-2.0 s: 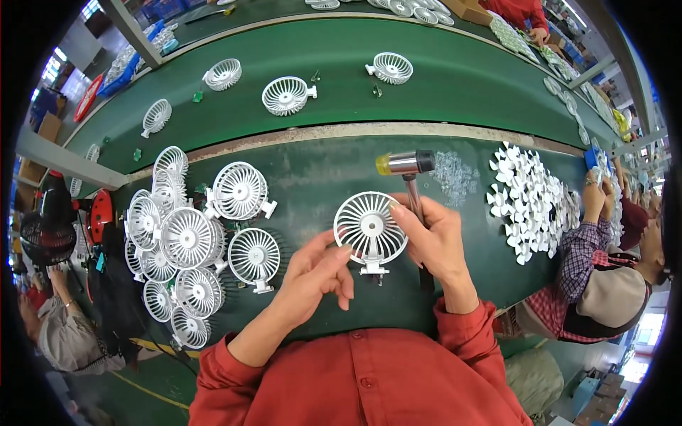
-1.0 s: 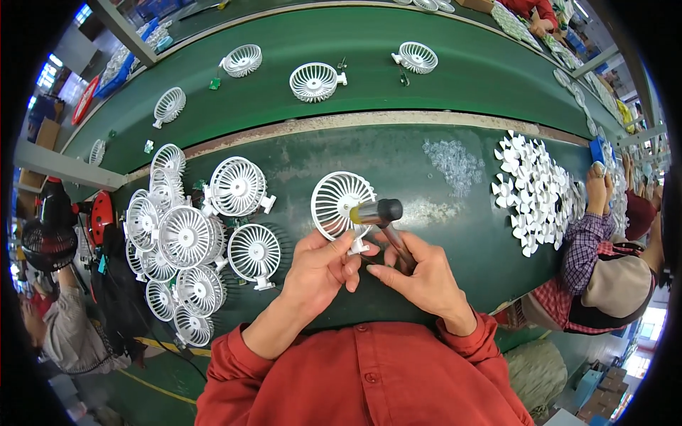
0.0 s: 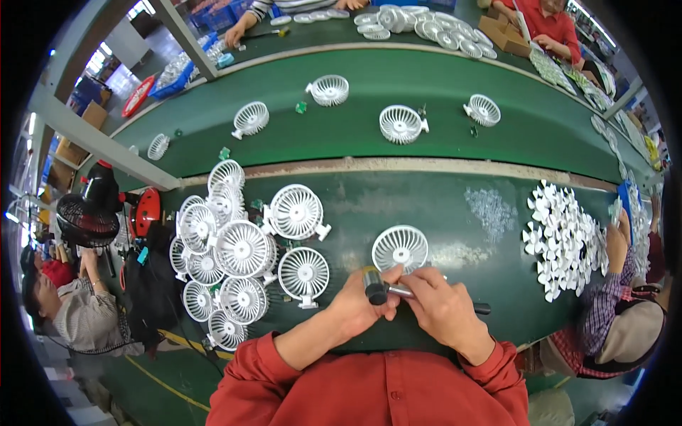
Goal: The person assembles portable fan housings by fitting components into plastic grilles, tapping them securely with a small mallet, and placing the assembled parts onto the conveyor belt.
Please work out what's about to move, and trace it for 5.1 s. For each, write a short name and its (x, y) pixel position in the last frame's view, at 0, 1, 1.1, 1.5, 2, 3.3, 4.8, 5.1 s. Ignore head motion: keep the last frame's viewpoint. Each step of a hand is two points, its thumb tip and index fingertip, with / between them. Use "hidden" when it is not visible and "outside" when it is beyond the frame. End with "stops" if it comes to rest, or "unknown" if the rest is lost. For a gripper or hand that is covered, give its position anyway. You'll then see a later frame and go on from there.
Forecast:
small mallet with yellow and black head: (403, 292) (448, 246) (470, 252) (473, 244) (474, 213) (461, 245) (454, 253) (446, 253)
white fan grille with wired circuit board: (400, 251) (394, 268) (395, 269) (393, 271) (392, 276) (406, 283) stops
left hand: (397, 265)/(400, 284) (400, 297)/(407, 278) (400, 298)/(407, 278) (396, 301)/(402, 281) (404, 303)/(392, 258) (401, 307)/(399, 257) stops
right hand: (413, 299)/(407, 283) (449, 260)/(453, 245) (464, 271)/(466, 253) (470, 254)/(467, 259) (471, 217)/(475, 217) (447, 256)/(437, 260) (432, 263)/(422, 259) (424, 276)/(417, 264)

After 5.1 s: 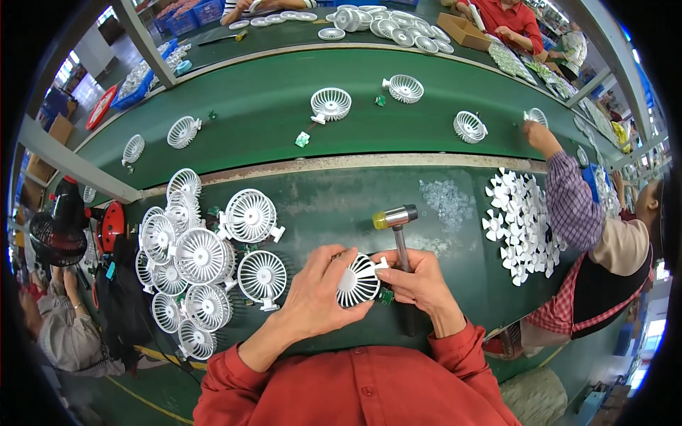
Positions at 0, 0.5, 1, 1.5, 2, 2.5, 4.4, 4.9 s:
small mallet with yellow and black head: (402, 247) (406, 243) (408, 250) (479, 254) (454, 242) (400, 232) (395, 263) (369, 268)
white fan grille with wired circuit board: (355, 278) (355, 277) (356, 266) (314, 97) (436, 111) stops
white fan grille with wired circuit board: (331, 103) (331, 103) (331, 103) (331, 103) (381, 117) (370, 232) (354, 230) (366, 228)
left hand: (363, 302)/(355, 251) (363, 298)/(351, 248) (366, 288)/(338, 244) (317, 138)/(317, 112) (374, 155)/(364, 159) (367, 304)/(366, 287) (356, 256)/(364, 252) (363, 234)/(370, 259)
right hand: (381, 271)/(374, 260) (382, 267)/(375, 256) (388, 262)/(385, 262) (453, 244)/(448, 245) (435, 242)/(429, 243) (390, 236)/(393, 231) (388, 272)/(392, 260) (377, 274)/(371, 257)

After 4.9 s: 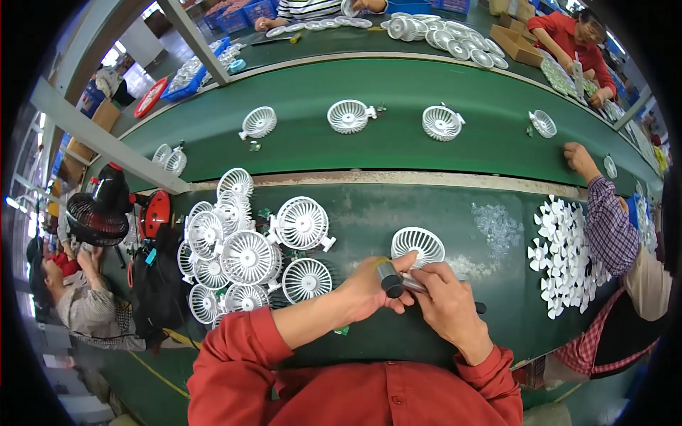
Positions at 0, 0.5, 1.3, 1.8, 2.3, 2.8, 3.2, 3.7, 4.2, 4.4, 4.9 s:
small mallet with yellow and black head: (413, 285) (488, 242) (452, 250) (456, 273) (462, 266) (481, 222) (474, 203) (483, 235) (456, 263) stops
white fan grille with wired circuit board: (418, 248) (431, 262) (422, 290) (397, 277) (394, 279) (392, 280) (389, 279) (389, 277) (406, 297) stops
white fan grille with wired circuit board: (348, 115) (363, 111) (306, 260) stops
left hand: (412, 252)/(415, 277) (375, 144)/(367, 133) (351, 293)/(347, 282) (382, 309)/(398, 292) (380, 308)/(396, 294) (390, 307)/(392, 281) (402, 303)/(391, 270) (396, 296)/(386, 255) (404, 317)/(406, 272) (406, 317)/(407, 272) (406, 314)/(403, 267)
right hand: (420, 292)/(417, 275) (463, 251)/(460, 253) (435, 268)/(437, 270) (454, 285)/(457, 272) (463, 278)/(463, 273) (479, 229)/(483, 237) (476, 212)/(478, 210) (466, 246)/(462, 243) (442, 269)/(432, 276) stops

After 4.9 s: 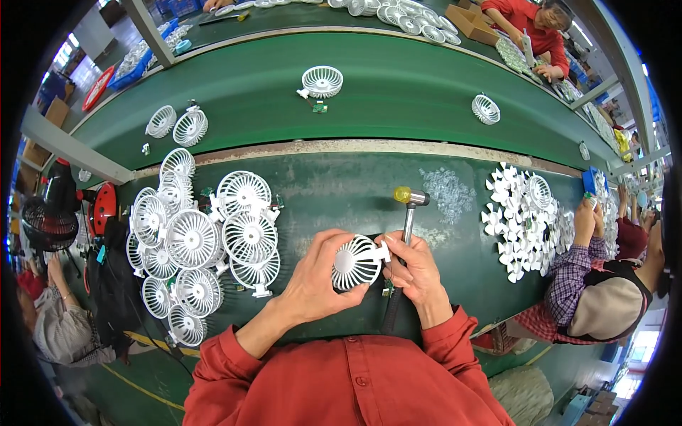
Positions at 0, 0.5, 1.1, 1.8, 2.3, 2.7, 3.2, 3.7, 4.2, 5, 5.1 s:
small mallet with yellow and black head: (408, 229) (403, 234) (404, 241) (464, 227) (463, 243) (432, 241) (419, 226) (413, 216) (402, 206) (378, 249) (367, 245)
white fan grille with wired circuit board: (356, 263) (350, 258) (346, 250) (342, 124) (457, 112) stops
white fan grille with wired circuit board: (191, 127) (191, 127) (191, 127) (191, 127) (242, 112) (375, 222) (371, 240) (361, 236) (357, 225) (360, 220) (364, 219)
left hand: (360, 286)/(352, 236) (358, 281)/(347, 233) (356, 270)/(341, 222) (330, 143)/(315, 123) (255, 130)/(248, 128) (393, 210)/(380, 218) (344, 228)/(358, 222) (353, 244)/(365, 253) (360, 245)/(371, 247) (355, 242)/(358, 238) (349, 242)/(354, 240)
right hand: (391, 235)/(379, 242) (378, 248)/(377, 241) (379, 251)/(378, 253) (438, 228)/(434, 227) (440, 232)/(430, 230) (400, 249)/(406, 219) (393, 239)/(389, 233) (385, 224)/(384, 218) (380, 214)/(381, 214) (378, 269)/(384, 256) (369, 269)/(377, 257)

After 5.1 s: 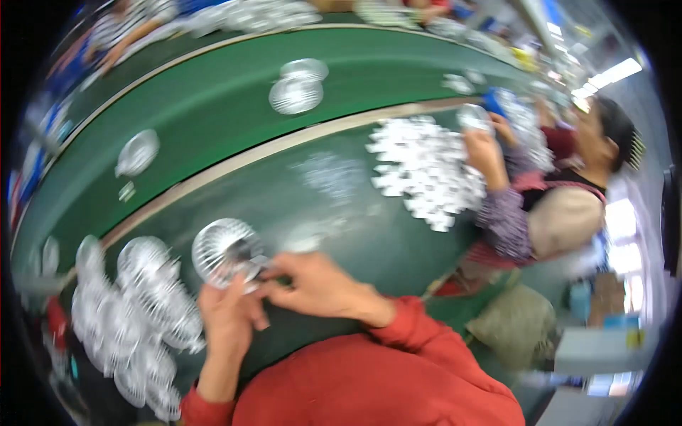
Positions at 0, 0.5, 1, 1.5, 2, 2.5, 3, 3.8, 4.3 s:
small mallet with yellow and black head: (259, 266) (238, 311) (260, 232) (300, 236) (332, 215) (322, 197) (307, 212) (295, 245) (290, 245)
white fan grille with wired circuit board: (227, 252) (259, 262) (272, 290) (262, 284) (255, 297) (262, 295) (258, 297) (268, 304) (251, 298)
left hand: (238, 272)/(246, 267) (230, 283)/(249, 280) (269, 310)/(259, 288) (274, 303)/(272, 284) (269, 317)/(268, 299) (257, 316)/(251, 298) (266, 312)/(237, 274) (283, 320)/(256, 276) (278, 313)/(245, 268)
right hand: (270, 289)/(275, 274) (260, 307)/(255, 296) (260, 255)/(269, 253) (306, 251)/(303, 233) (326, 228)/(335, 231) (329, 212)/(334, 204) (298, 232)/(302, 232) (284, 258)/(281, 274) (283, 266)/(273, 268)

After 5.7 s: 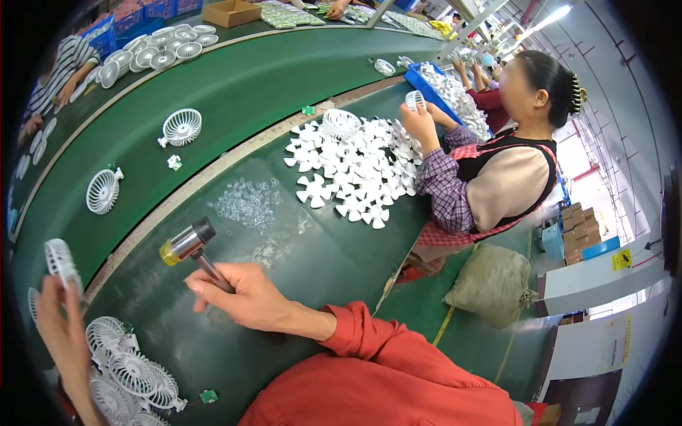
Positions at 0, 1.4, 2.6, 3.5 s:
small mallet with yellow and black head: (211, 271) (194, 263) (216, 262) (216, 262)
white fan grille with wired circuit board: (62, 266) (181, 317) (183, 326) (186, 325)
left hand: (68, 286)/(65, 287) (196, 332)/(208, 327) (212, 340)/(196, 327) (196, 333)/(185, 325)
right hand: (196, 287)/(191, 285) (196, 276)/(199, 271) (233, 344)/(244, 334) (233, 338)/(211, 326)

